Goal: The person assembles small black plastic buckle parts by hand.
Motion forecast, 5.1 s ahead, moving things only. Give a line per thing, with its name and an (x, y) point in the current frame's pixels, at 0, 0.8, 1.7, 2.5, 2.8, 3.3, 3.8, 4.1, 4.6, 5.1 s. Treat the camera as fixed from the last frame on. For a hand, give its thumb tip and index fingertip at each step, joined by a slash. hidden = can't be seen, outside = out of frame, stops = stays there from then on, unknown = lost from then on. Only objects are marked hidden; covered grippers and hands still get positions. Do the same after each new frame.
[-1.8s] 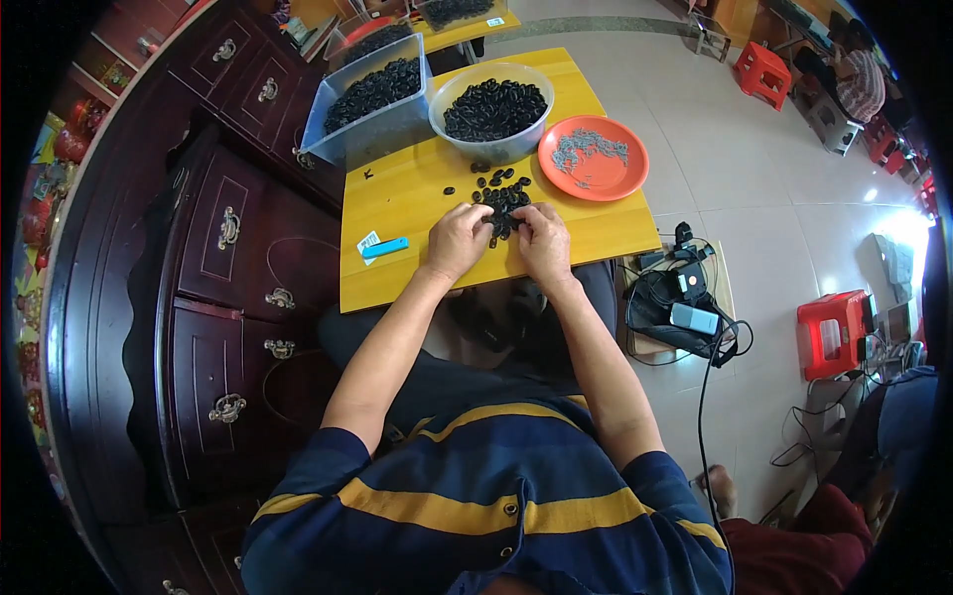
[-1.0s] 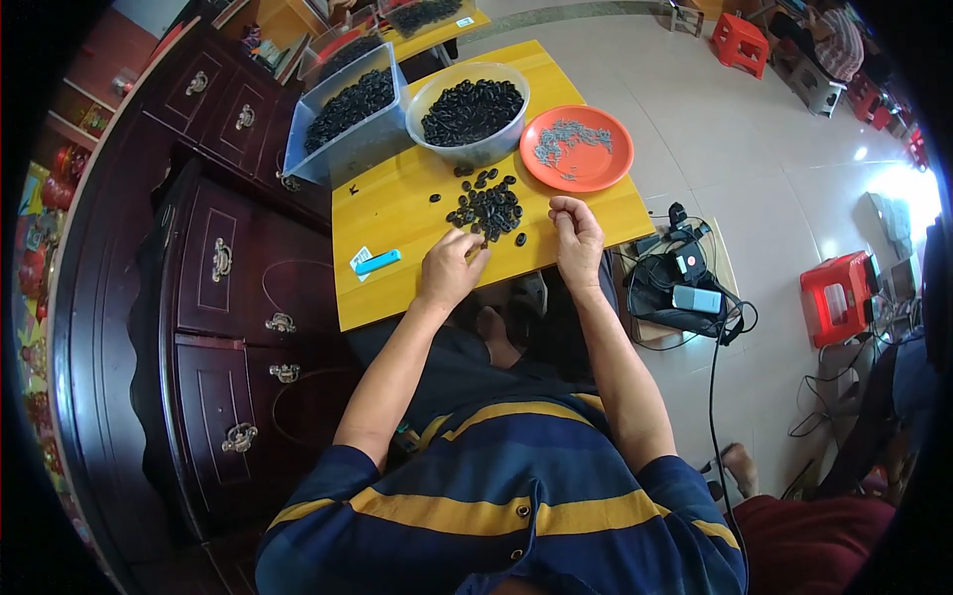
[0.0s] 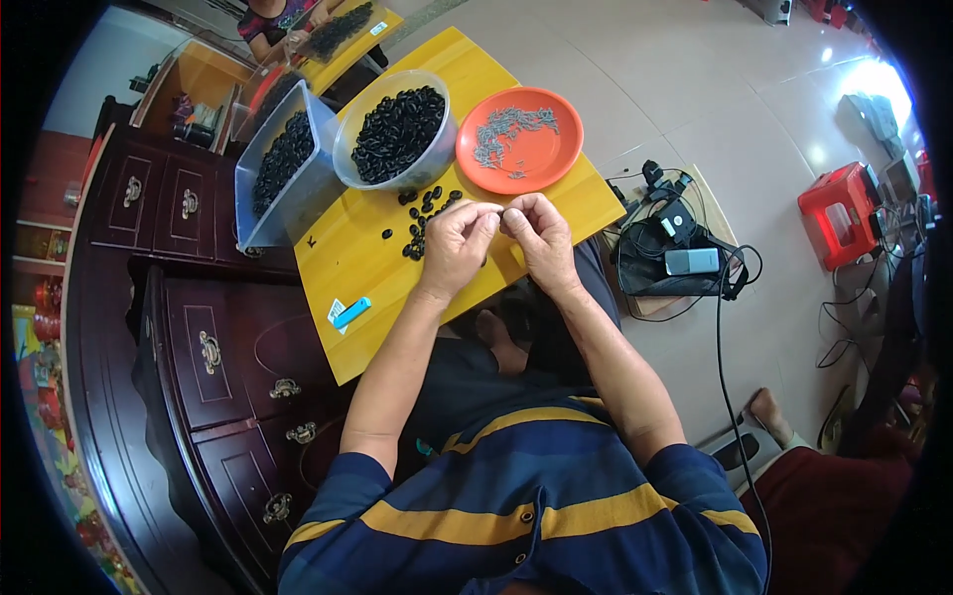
small black plastic buckle insert: (502, 214) (489, 234) (486, 272) (470, 290) (470, 289) (476, 286) (503, 270) (530, 250) (515, 257) (497, 269)
left hand: (489, 211)/(493, 209) (518, 158)/(514, 155) (461, 279)/(461, 267) (451, 298)/(441, 275) (451, 297)/(440, 275) (459, 291)/(451, 272) (470, 281)/(469, 258) (490, 261)/(483, 241) (476, 259)/(477, 251) (471, 271)/(473, 258)
right hand: (508, 213)/(506, 214) (495, 237)/(493, 227) (490, 273)/(488, 263) (473, 292)/(472, 284) (473, 290)/(473, 284) (478, 288)/(478, 280) (505, 272)/(505, 265) (533, 252)/(533, 244) (518, 260)/(520, 251) (499, 269)/(500, 261)

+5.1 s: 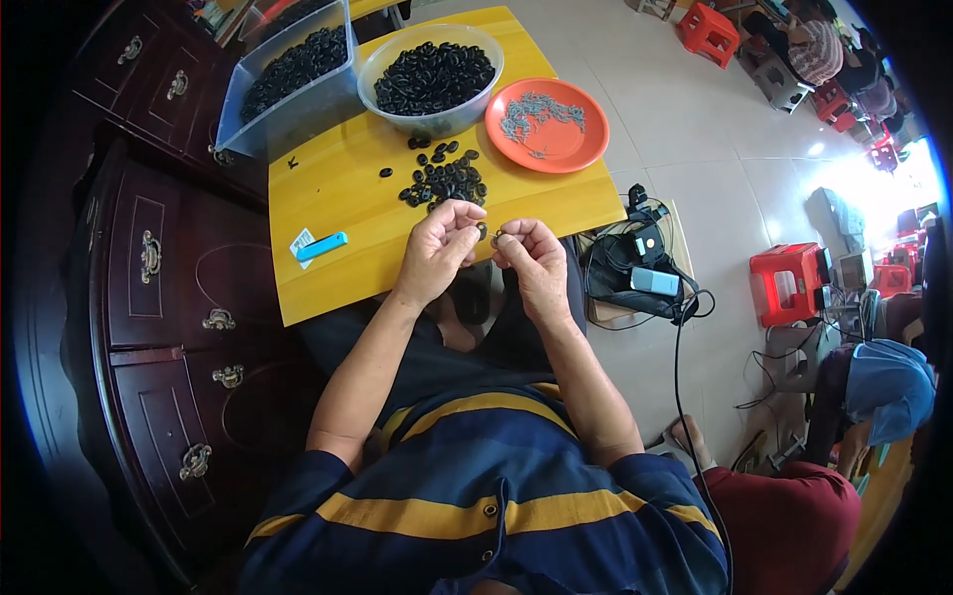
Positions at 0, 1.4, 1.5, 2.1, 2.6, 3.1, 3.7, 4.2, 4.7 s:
left hand: (476, 230)/(481, 218) (483, 244)/(493, 230) (480, 245)/(493, 230) (488, 254)/(498, 224) (494, 251)/(496, 226) (494, 250)/(497, 228) (489, 249)/(493, 222) (488, 248)/(491, 229) (493, 247)/(498, 231)

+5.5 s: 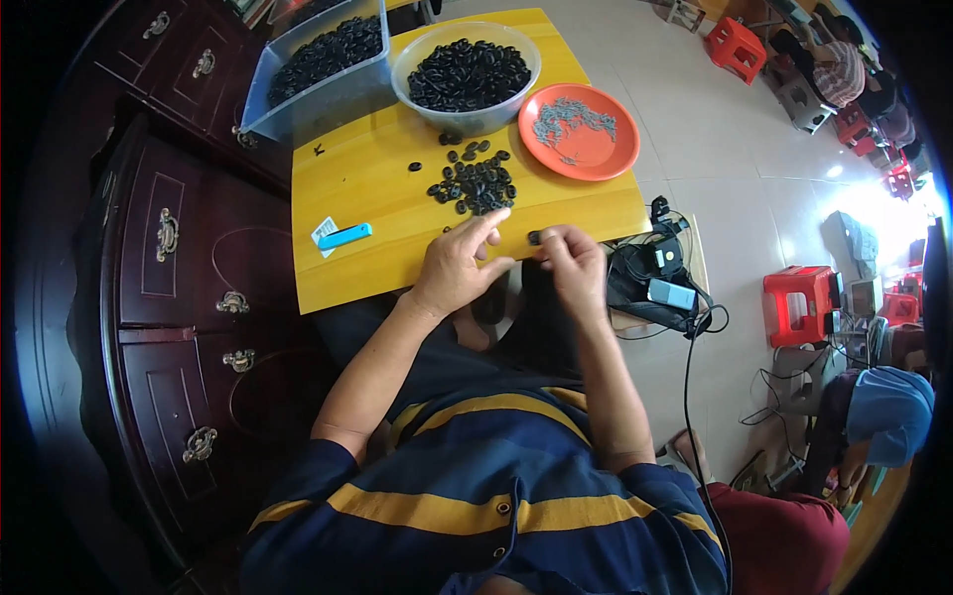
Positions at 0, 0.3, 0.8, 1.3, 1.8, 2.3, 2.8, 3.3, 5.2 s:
black oval plastic buckle shell: (535, 238) (590, 215) (603, 206) stops
small black plastic buckle insert: (447, 229) (447, 229) (470, 229) (493, 229) (514, 229) (517, 229) (518, 214) (486, 223) (488, 221)
left hand: (504, 257)/(507, 227) (450, 238)/(450, 216) (450, 233)/(446, 228) (535, 225)/(530, 225) (565, 155)/(563, 151) (572, 157)/(567, 157) (500, 196)/(501, 193) (472, 220)/(475, 204) (478, 220)/(478, 200)
right hand: (547, 232)/(540, 241) (600, 210)/(604, 212) (610, 205)/(613, 203) (548, 220)/(530, 230) (520, 231)/(521, 228) (521, 232)/(523, 228) (519, 218)/(516, 213) (493, 222)/(491, 217) (492, 225)/(490, 221)

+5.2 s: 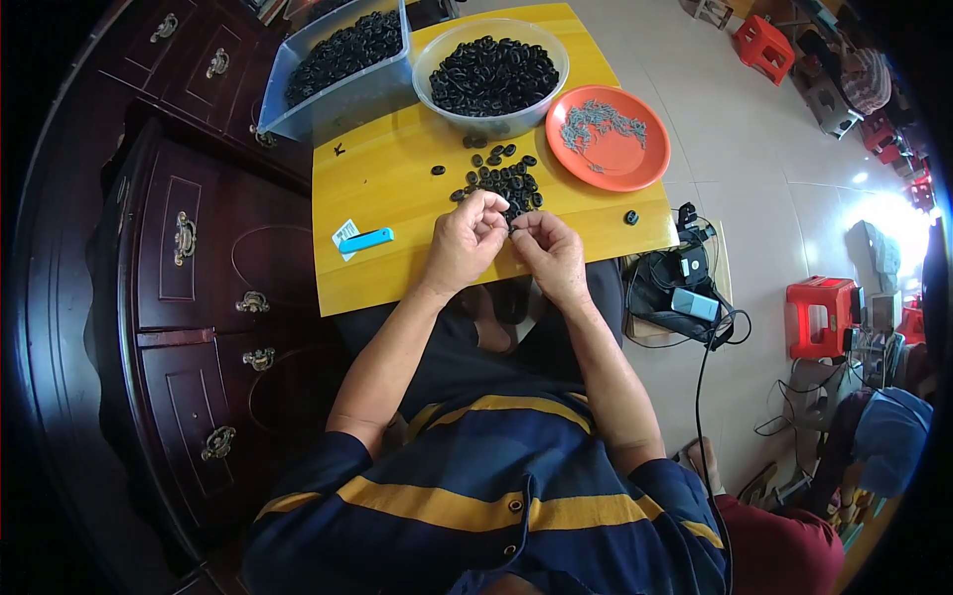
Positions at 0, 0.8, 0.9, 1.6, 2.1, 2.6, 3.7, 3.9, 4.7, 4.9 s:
small black plastic buckle insert: (512, 229) (563, 213) (562, 212) (535, 230) (525, 236) (515, 242) hidden hidden hidden hidden
black oval plastic buckle shell: hidden (523, 215) (525, 214) (507, 222) (502, 231) (509, 239) (513, 242) (516, 242) (526, 244) (549, 237)
left hand: (502, 228)/(502, 208) (520, 226)/(522, 205) (521, 222)/(525, 202) (505, 232)/(504, 215) (500, 245)/(504, 221) (507, 251)/(515, 228) (514, 250)/(518, 229) (517, 247)/(520, 230) (525, 248)/(530, 231) (526, 251)/(534, 228)
right hand: (516, 233)/(514, 228) (570, 212)/(569, 204) (569, 213)/(568, 205) (541, 229)/(541, 222) unknown

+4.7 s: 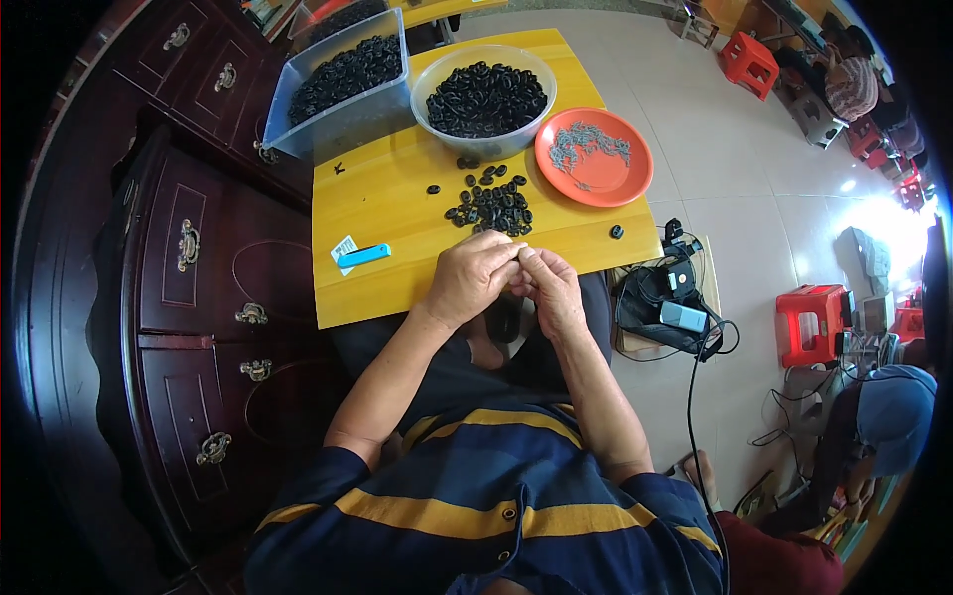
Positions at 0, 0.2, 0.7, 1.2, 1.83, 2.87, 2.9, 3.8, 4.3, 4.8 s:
black oval plastic buckle shell: (517, 257) (539, 251) (586, 237) stops
small black plastic buckle insert: hidden hidden (497, 240) (499, 239) (523, 233) (544, 242) stops
left hand: (515, 261)/(521, 245) (517, 264)/(524, 242) (490, 251)/(491, 229) (500, 246)/(500, 234) (502, 234)/(499, 233) (570, 166)/(571, 158) (572, 165)/(572, 158) (580, 158)/(578, 157) (587, 150)/(585, 147) (520, 218)/(525, 215)
right hand: (528, 251)/(515, 258) (523, 254)/(516, 259) (594, 238)/(600, 230) (540, 245)/(542, 236) (532, 242)/(535, 235) (550, 248)/(548, 239) stops

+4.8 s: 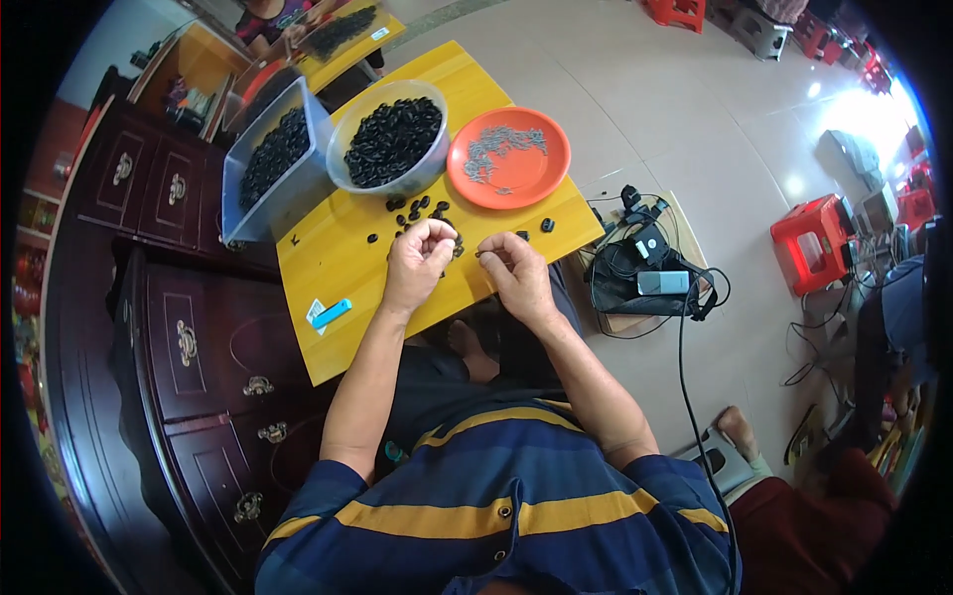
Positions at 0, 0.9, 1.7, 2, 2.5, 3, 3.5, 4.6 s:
small black plastic buckle insert: (478, 254) (449, 271) (450, 274) (449, 277) (459, 262) (459, 263) (459, 262) (468, 242)
black oval plastic buckle shell: hidden hidden hidden hidden (429, 270) (428, 279) hidden (471, 314)
left hand: (450, 242)/(453, 239) (439, 272)/(436, 263) (440, 273)/(438, 263) (440, 275)/(438, 261) (426, 279)/(425, 262) (432, 285)/(428, 271) (433, 288)/(425, 281) (467, 314)/(477, 300)
right hand: (484, 257)/(484, 250) (457, 273)/(455, 266) (456, 278)/(455, 269) (454, 280)/(453, 271) (461, 263)/(461, 256) (463, 264)/(461, 255) (462, 262)/(461, 255) (473, 246)/(473, 236)

